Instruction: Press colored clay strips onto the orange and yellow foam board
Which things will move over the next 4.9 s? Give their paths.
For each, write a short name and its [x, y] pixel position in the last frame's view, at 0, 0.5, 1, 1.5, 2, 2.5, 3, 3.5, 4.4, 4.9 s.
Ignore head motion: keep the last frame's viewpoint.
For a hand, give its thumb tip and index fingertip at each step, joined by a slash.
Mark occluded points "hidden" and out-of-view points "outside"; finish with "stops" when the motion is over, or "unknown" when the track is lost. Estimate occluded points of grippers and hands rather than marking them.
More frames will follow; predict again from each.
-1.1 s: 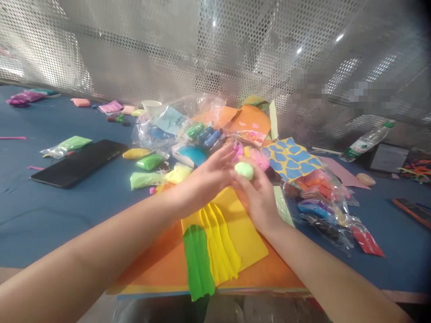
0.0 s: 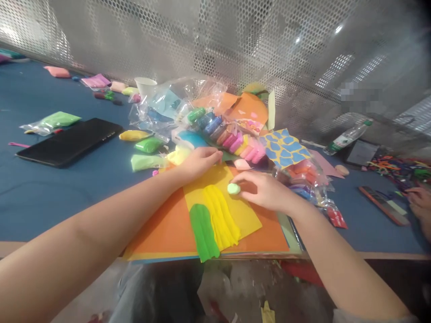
light green clay: [233, 188] [233, 190] [232, 190] [231, 187] [229, 185] [226, 188] stops
right hand: [239, 194]/[230, 185] [242, 193]/[229, 187] [240, 193]/[229, 187] [238, 193]/[227, 183] [235, 189]/[228, 185] [237, 194]/[226, 188] [236, 196]/[227, 189] [235, 198]/[223, 190] [236, 205]/[221, 191] [239, 207]/[222, 194]

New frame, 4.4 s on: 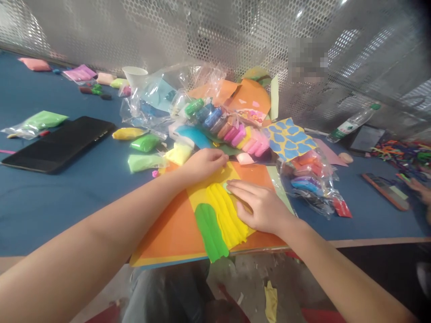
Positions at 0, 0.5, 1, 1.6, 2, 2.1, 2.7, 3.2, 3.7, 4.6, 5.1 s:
light green clay: [228, 188] [230, 186] [233, 186] [234, 189] [235, 191] [235, 191] [238, 196] [238, 198] [241, 201] [242, 205] [242, 205]
small light green clay scrap: hidden hidden hidden hidden hidden hidden hidden hidden hidden [264, 254] [276, 202]
left hand: [227, 156]/[222, 168] [229, 156]/[223, 168] [230, 159]/[223, 170] [230, 159]/[223, 169] [231, 160]/[222, 170] [230, 159]/[222, 169] [231, 159]/[222, 169] [231, 159]/[224, 169] [230, 159]/[222, 170] [230, 159]/[223, 169] [231, 166]/[228, 167]
right hand: [241, 202]/[225, 189] [244, 204]/[225, 191] [246, 210]/[229, 196] [251, 217]/[234, 202] [252, 223]/[235, 206] [253, 224]/[236, 208] [258, 232]/[240, 217] [265, 239]/[245, 222] [269, 246]/[252, 235] [281, 259]/[266, 263] [275, 193]/[268, 193]

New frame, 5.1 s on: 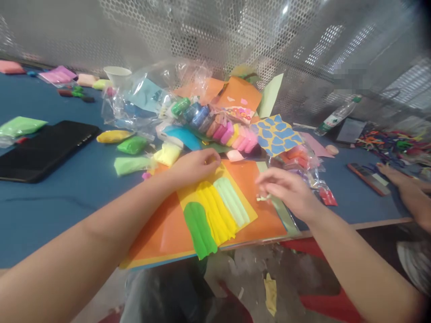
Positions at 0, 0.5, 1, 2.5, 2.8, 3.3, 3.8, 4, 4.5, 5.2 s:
light green clay: [232, 201] [232, 201] [228, 204] [226, 194] [227, 196] [230, 200] [230, 205] stops
small light green clay scrap: [263, 196] [225, 171] hidden hidden hidden hidden hidden [272, 220] hidden hidden
left hand: [220, 164]/[218, 166] [215, 172]/[214, 175] [217, 166]/[215, 173] [219, 167]/[215, 173] [219, 167]/[216, 172] [219, 167]/[215, 172] [220, 167]/[215, 173] [223, 176]/[216, 176] [217, 167]/[215, 171] [217, 168]/[214, 173]
right hand: [261, 187]/[255, 188] [235, 177]/[223, 172] [235, 193]/[216, 186] [242, 215]/[227, 218] [246, 223]/[230, 223] [254, 233]/[238, 237] [275, 253]/[273, 277] [272, 213]/[261, 220] [224, 187]/[219, 187] [227, 187]/[221, 184]

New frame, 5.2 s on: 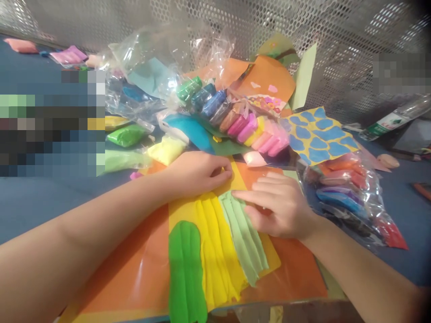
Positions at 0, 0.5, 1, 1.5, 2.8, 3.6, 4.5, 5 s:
small light green clay scrap: hidden hidden hidden hidden [277, 206] [258, 172] hidden hidden
left hand: [230, 175]/[225, 179] [230, 174]/[225, 179] [231, 173]/[225, 178] [232, 174]/[227, 177] [229, 184]/[230, 182] [230, 176]/[225, 176] stops
right hand: [242, 205]/[233, 198] [241, 219]/[232, 204] [246, 231]/[249, 232] [236, 220]/[225, 198] [252, 198]/[243, 205] [260, 182]/[249, 158] [259, 215]/[234, 209] [263, 218]/[240, 221]

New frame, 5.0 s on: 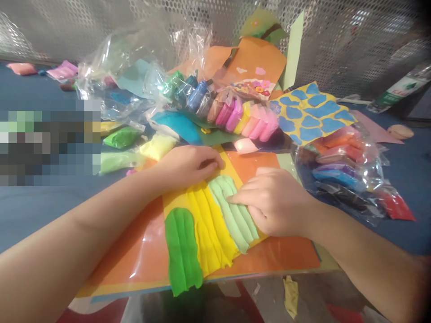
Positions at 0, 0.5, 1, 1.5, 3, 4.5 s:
yellow sheet with clay strips: [213, 210] [213, 210] [213, 210] [213, 210] [213, 210] [185, 237]
small light green clay scrap: hidden hidden [255, 170] [240, 165] [282, 170] [272, 196]
left hand: [216, 165]/[220, 169] [216, 165]/[220, 169] [213, 163]/[218, 166] [237, 179]/[238, 152] [200, 133]/[205, 138] outside/[176, 257]
right hand: [252, 202]/[232, 206] [257, 210]/[245, 229] [260, 169]/[237, 173] [246, 158]/[239, 143] [272, 153]/[261, 142] [243, 170]/[237, 178]

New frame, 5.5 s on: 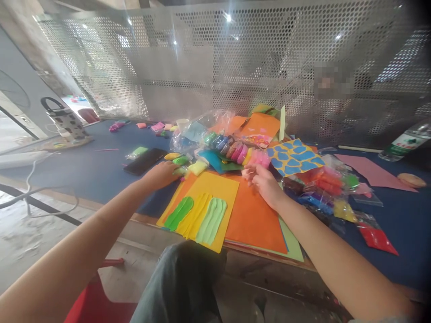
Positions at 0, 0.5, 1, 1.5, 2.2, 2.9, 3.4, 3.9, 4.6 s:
bag of light green clay: [200, 169] [211, 168] [237, 170] [234, 172] [236, 174] [233, 185] [223, 192] [166, 173] [164, 166]
small light green clay scrap: [250, 186] [247, 179] [245, 171] hidden hidden hidden hidden hidden hidden
right hand: [249, 179]/[245, 169] [244, 185]/[243, 175] [244, 173]/[240, 171] unknown

